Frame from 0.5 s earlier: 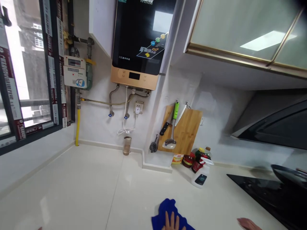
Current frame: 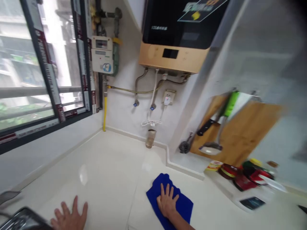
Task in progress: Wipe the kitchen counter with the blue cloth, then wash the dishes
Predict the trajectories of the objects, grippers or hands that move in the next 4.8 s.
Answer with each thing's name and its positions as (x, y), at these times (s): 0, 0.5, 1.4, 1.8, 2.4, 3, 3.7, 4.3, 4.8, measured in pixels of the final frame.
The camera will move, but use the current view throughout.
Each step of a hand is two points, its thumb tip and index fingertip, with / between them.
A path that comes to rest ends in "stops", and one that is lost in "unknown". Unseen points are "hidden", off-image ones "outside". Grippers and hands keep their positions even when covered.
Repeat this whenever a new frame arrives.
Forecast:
blue cleaning cloth: (168, 202) (143, 167) (71, 189) (85, 214) (156, 211) outside outside outside outside
right hand: (160, 197)/(162, 185) (137, 162)/(141, 156) (57, 200)/(50, 191) (76, 229)/(59, 228) (150, 212)/(145, 198) outside/(99, 228) outside outside outside/(145, 224)

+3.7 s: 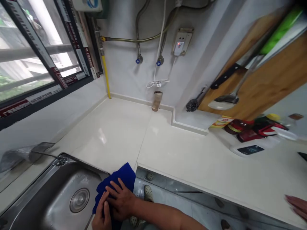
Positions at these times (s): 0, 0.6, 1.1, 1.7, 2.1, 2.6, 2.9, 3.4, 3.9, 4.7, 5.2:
blue cleaning cloth: (114, 192) (113, 196) (114, 205) (122, 181) (122, 194) outside outside outside (118, 194) (149, 145) (150, 142)
left hand: (106, 204)/(107, 193) (121, 202)/(115, 189) (124, 208)/(119, 194) (136, 170)/(132, 158) (135, 185)/(132, 170) outside outside outside (131, 177)/(130, 167) (153, 142)/(151, 136) (147, 156)/(147, 155)
right hand: (110, 214)/(102, 198) (115, 212)/(106, 197) (155, 169)/(150, 161) (162, 175)/(156, 162) (163, 176)/(158, 164) unknown

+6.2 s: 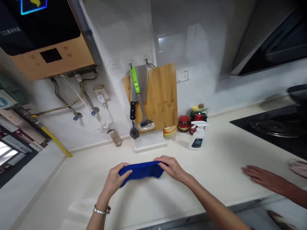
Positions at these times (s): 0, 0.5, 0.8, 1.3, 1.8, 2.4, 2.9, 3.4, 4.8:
blue cleaning cloth: (141, 171) (157, 188) (155, 182) (156, 179) (139, 190) outside outside outside (154, 186)
left hand: (132, 171)/(131, 168) (146, 213)/(150, 210) (135, 181)/(136, 175) (94, 216)/(94, 209) (110, 229)/(117, 222) outside outside outside outside/(91, 228)
right hand: (159, 165)/(154, 164) (179, 209)/(173, 206) (175, 174)/(172, 169) (169, 176)/(172, 172) (140, 184)/(140, 187) outside outside outside (165, 178)/(165, 177)

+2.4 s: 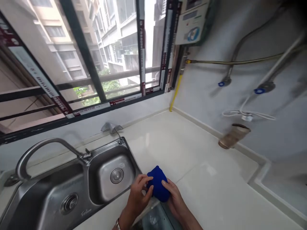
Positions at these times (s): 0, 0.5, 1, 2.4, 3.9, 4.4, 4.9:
blue cleaning cloth: (158, 183) (129, 175) (135, 182) outside (243, 156) (231, 159) outside
left hand: (152, 186)/(154, 179) (123, 178)/(124, 176) (113, 169)/(115, 171) (165, 169)/(165, 164) unknown
right hand: (163, 180)/(157, 176) (132, 171)/(131, 171) (141, 178)/(141, 177) outside (233, 148)/(243, 147) (218, 152)/(227, 150) (250, 229)/(259, 218)

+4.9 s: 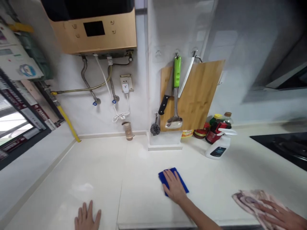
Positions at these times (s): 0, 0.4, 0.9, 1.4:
blue cleaning cloth: (173, 182) (196, 205) (125, 211) outside
right hand: (165, 185)/(163, 173) (184, 208)/(185, 191) (118, 227)/(115, 208) outside

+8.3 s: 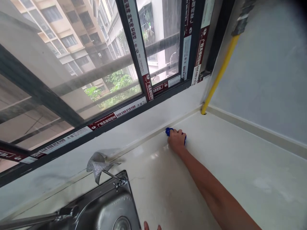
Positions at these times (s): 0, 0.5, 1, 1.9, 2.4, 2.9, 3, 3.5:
blue cleaning cloth: (175, 135) (166, 140) (147, 156) (177, 191) outside outside outside outside
right hand: (171, 136)/(171, 133) (168, 144)/(163, 138) (148, 165)/(143, 154) (177, 206)/(176, 190) (128, 220)/(126, 220) outside outside (180, 222)/(179, 209)

